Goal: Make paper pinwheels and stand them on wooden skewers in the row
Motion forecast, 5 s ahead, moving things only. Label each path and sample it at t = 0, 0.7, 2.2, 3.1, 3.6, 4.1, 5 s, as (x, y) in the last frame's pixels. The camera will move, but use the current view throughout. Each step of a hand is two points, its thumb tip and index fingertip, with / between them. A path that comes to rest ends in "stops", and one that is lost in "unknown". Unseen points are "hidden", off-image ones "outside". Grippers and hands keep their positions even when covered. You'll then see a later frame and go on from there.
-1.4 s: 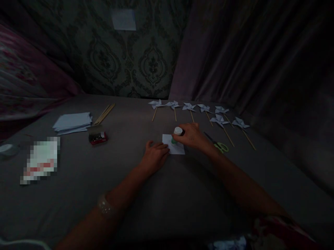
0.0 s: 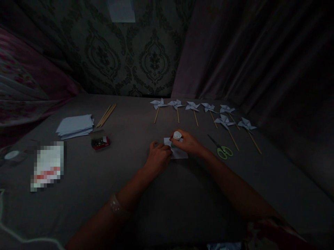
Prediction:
right hand: (172, 140)/(173, 139) (179, 127)/(177, 138) (176, 130)/(174, 140) stops

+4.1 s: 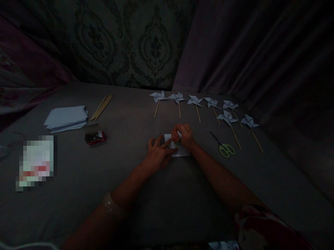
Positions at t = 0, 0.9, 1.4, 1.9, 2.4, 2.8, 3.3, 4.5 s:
green and white glue stick: (179, 136) (180, 135) (180, 136) (194, 127) (187, 133) (180, 137) stops
right hand: (176, 127)/(178, 137) (177, 126)/(177, 137) (176, 124)/(179, 136) (203, 113)/(201, 122) (183, 132)/(186, 126) (176, 139)/(176, 134) (180, 143)/(178, 138) (175, 140)/(176, 135)

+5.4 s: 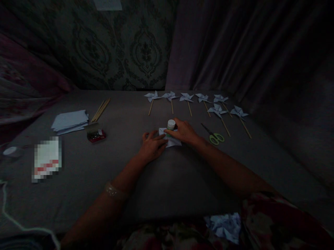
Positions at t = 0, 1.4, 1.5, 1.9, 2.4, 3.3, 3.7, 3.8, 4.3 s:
green and white glue stick: (171, 128) (139, 129) (132, 128) (105, 119) (109, 120) stops
left hand: (166, 145)/(169, 142) (146, 133)/(143, 128) (137, 131)/(134, 128) (113, 121)/(111, 121) (116, 122)/(112, 123) (116, 120)/(113, 123) (118, 121)/(112, 121) (117, 121)/(111, 122) (115, 122)/(105, 121)
right hand: (165, 132)/(169, 128) (174, 133)/(172, 131) (179, 132)/(177, 129) (181, 135)/(179, 133) (180, 136)/(177, 135) (180, 137)/(177, 135) (180, 136)/(176, 135) (179, 137)/(176, 135) (171, 146)/(170, 142)

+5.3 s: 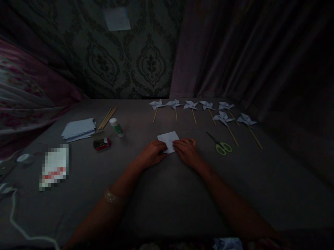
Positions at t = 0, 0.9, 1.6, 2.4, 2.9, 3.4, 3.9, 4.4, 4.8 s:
left hand: (167, 155)/(168, 152) (162, 147)/(167, 144) (164, 148)/(167, 146) (167, 149)/(168, 152) (168, 148)/(169, 147) stops
right hand: (175, 148)/(171, 147) (170, 154)/(168, 148) (173, 152)/(171, 152) (173, 145)/(173, 148) (173, 145)/(174, 148) stops

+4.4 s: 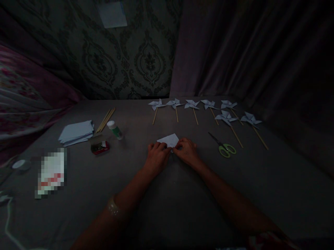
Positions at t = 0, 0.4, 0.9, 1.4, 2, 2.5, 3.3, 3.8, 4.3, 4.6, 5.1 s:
left hand: (170, 152)/(172, 149) (170, 153)/(172, 149) (169, 153)/(172, 151) (172, 155)/(173, 154) (173, 155)/(177, 150) (169, 152)/(173, 150) (163, 154)/(168, 152) (167, 154)/(169, 152) stops
right hand: (174, 148)/(175, 150) (176, 150)/(171, 147) (174, 149)/(171, 149) (176, 145)/(171, 146) (186, 140)/(186, 140) (185, 147)/(179, 141) (172, 159)/(172, 159) (173, 157)/(171, 158) (173, 151)/(173, 153) stops

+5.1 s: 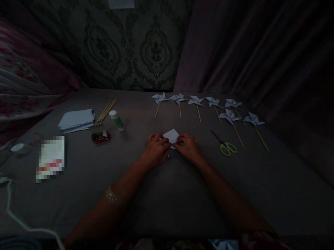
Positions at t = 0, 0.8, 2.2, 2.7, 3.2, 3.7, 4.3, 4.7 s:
left hand: (169, 149)/(173, 145) (168, 149)/(173, 146) (168, 150)/(172, 146) (168, 150)/(172, 147) (169, 150)/(172, 146) (168, 149)/(172, 147) (163, 141)/(162, 144) (166, 146)/(163, 147)
right hand: (174, 143)/(175, 146) (174, 143)/(176, 145) (176, 146)/(172, 145) (176, 147)/(172, 145) (176, 146)/(171, 143) (174, 145)/(171, 144) (177, 143)/(172, 141) (187, 137)/(184, 135)

